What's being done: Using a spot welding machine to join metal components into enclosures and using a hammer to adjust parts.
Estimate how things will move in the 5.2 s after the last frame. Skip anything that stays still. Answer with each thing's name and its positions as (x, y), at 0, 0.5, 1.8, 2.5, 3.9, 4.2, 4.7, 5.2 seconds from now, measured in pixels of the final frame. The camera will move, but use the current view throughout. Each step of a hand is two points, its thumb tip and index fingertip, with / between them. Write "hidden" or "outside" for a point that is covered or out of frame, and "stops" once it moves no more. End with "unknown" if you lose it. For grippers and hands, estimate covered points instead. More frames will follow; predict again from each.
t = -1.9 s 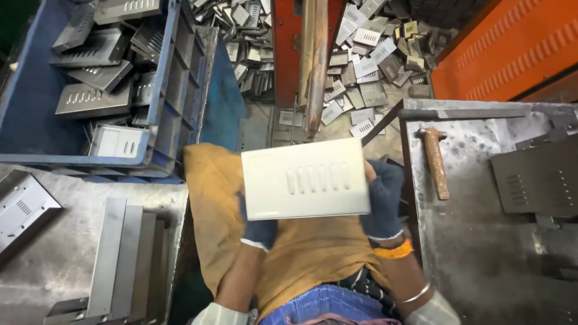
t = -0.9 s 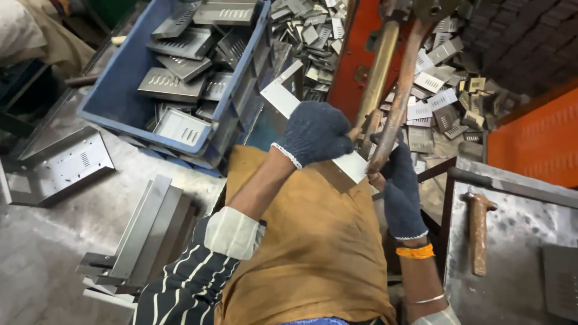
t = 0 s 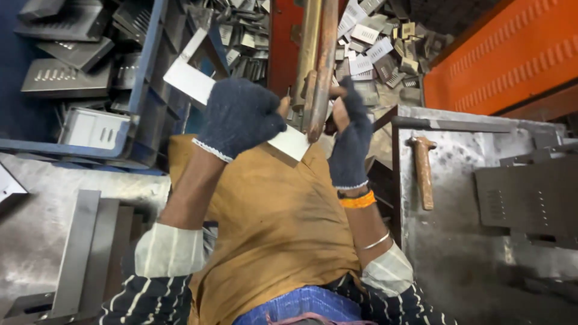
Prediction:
louvered metal enclosure: (253, 117) (256, 118) (264, 112) (262, 176) (481, 238) (481, 238) (481, 238) (453, 235)
wooden-handled hammer: (423, 169) (423, 169) (423, 169) (423, 169) (425, 152) (427, 150) (424, 145) (410, 140)
left hand: (287, 110)/(270, 116) (292, 105)/(275, 115) (292, 115)/(282, 109) (304, 180)/(289, 178) (396, 240)/(398, 228) (384, 233)/(388, 223) (337, 216)/(341, 207) (291, 189)/(295, 185)
right hand: (339, 102)/(336, 89) (306, 146)/(326, 96) (323, 132)/(341, 95) (356, 165)/(338, 138) (418, 173)/(456, 156) (406, 159)/(440, 162) (370, 152)/(378, 146) (405, 222)/(443, 217)

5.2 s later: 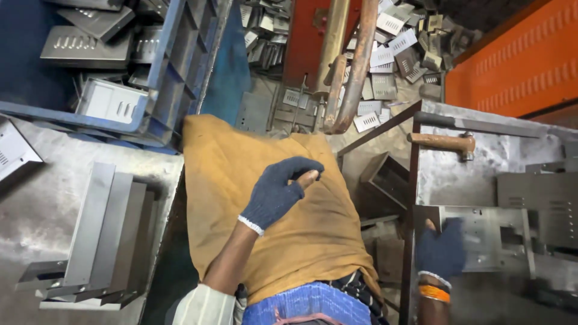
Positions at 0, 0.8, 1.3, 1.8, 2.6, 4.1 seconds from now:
louvered metal enclosure: (479, 240) (477, 192) stops
bent perforated metal chassis: (88, 226) (88, 226) (64, 219) (38, 222) (174, 137) (418, 90)
small louvered metal panel: (110, 101) (110, 101) (110, 101) (110, 101) (127, 98) (268, 121)
left hand: (315, 175)/(318, 171) (363, 174)/(365, 155) (128, 207)/(71, 209) (93, 219)/(58, 199) (115, 91)/(93, 81) (264, 118)/(294, 124)
right hand: (423, 222)/(465, 221) (410, 158)/(443, 142) (207, 213)/(195, 184) (177, 226)/(157, 196) (251, 169)/(270, 133) (418, 120)/(405, 100)

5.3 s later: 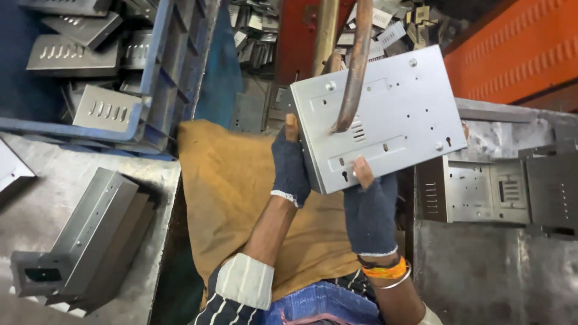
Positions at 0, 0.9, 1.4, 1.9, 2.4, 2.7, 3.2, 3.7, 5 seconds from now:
bent perforated metal chassis: (379, 117) (380, 83) (370, 69) (372, 69) (376, 69) (378, 68) (376, 71) stops
left hand: (290, 118)/(306, 127) (331, 135)/(284, 88) (324, 115)/(286, 72) (320, 119)/(289, 75) (324, 119)/(287, 72) (327, 119)/(285, 71) (330, 118)/(286, 72) (329, 117)/(284, 73) (329, 112)/(285, 74)
right hand: (359, 164)/(372, 138) (368, 122)/(371, 98) (364, 106)/(362, 92) (366, 109)/(358, 100) (367, 111)/(361, 102) (369, 110)/(358, 100) (371, 108)/(367, 87) (367, 111)/(371, 85) (371, 108)/(372, 82)

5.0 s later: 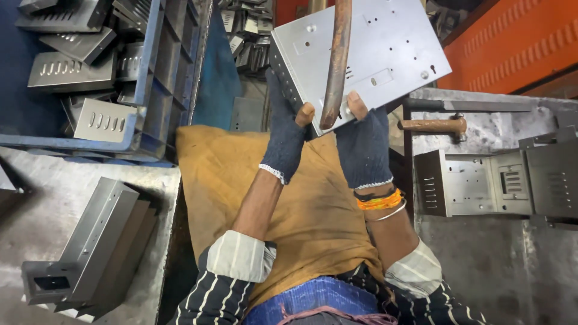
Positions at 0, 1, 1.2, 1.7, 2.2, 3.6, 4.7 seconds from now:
bent perforated metal chassis: (359, 61) (365, 59) (365, 59) (366, 59) (360, 81) (373, 73) (347, 52)
left hand: (314, 103)/(271, 69) (311, 108)/(276, 64) (309, 112)/(275, 65) (315, 109)/(276, 66) (211, 90)/(238, 80) (300, 123)/(306, 106) (314, 131)/(289, 94)
right hand: (353, 96)/(355, 70) (352, 101)/(363, 74) (349, 104)/(366, 75) (350, 105)/(361, 78) (354, 130)/(361, 99) (392, 97)/(392, 74) (382, 65)/(382, 36)

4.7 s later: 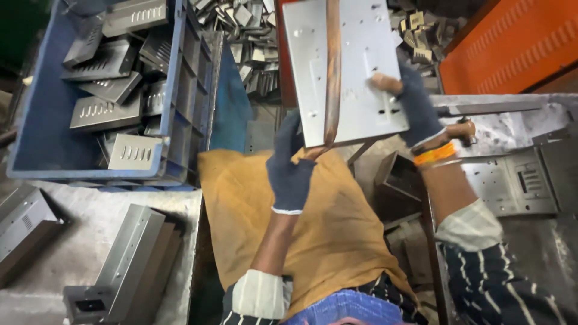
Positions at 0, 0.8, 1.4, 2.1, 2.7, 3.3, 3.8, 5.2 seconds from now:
wooden-handled hammer: (459, 130) (459, 130) (459, 130) (459, 130) (458, 132) (507, 155) (483, 205) (449, 138)
bent perforated metal chassis: (343, 72) (300, 80) (361, 78) (341, 125) (367, 175) (363, 171) (368, 168) (365, 173)
small louvered metal panel: hidden hidden hidden (313, 159) (354, 209) (352, 200) (358, 196) (354, 204)
left hand: (320, 145)/(295, 114) (257, 156)/(251, 136) (335, 173)/(316, 129) (300, 146)/(297, 146) (363, 207)/(359, 196) (358, 189)/(354, 185) (357, 176)/(358, 180) (353, 183)/(352, 183)
right hand: (377, 80)/(374, 55) (335, 92)/(330, 80) (398, 90)/(385, 84) (374, 125)/(356, 127) (409, 136)/(399, 140) (454, 171)/(444, 173) (425, 207)/(416, 200) (410, 146)/(443, 141)

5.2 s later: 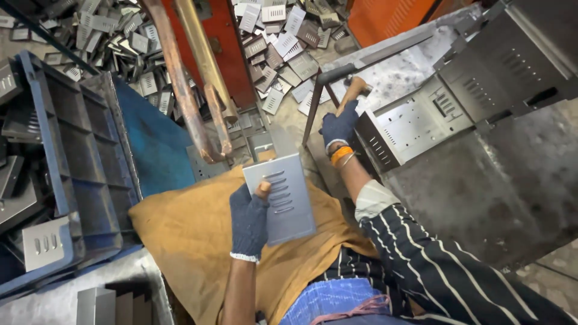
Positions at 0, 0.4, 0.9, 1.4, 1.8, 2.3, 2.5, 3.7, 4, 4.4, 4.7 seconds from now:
wooden-handled hammer: (350, 96) (362, 89) (341, 92) stops
bent perforated metal chassis: (278, 164) (274, 169) (269, 183) (264, 126) (273, 111) (264, 103) (258, 96) (155, 163) (162, 161) (165, 155) (166, 146)
small louvered metal panel: (280, 199) (275, 204) (258, 210) (205, 143) (207, 135) (203, 129) (200, 130) (227, 137) (232, 133) (233, 125) (230, 125)
left hand: (266, 180)/(274, 178) (260, 186)/(270, 179) (247, 193)/(253, 192) (220, 159)/(185, 117) (222, 155)/(194, 109) (216, 149)/(194, 107) (211, 143)/(192, 105) (186, 137)/(172, 149) (188, 137)/(174, 149) (187, 127)/(172, 143) (192, 118)/(179, 134)
right hand: (329, 115)/(355, 98) (330, 105)/(348, 96) (261, 147)/(268, 156) (231, 108)/(254, 120) (240, 115)/(258, 122) (223, 108)/(246, 116) (220, 101)/(241, 107) (221, 167)/(218, 112) (230, 162)/(226, 117) (230, 150)/(226, 109) (235, 118)/(221, 108)

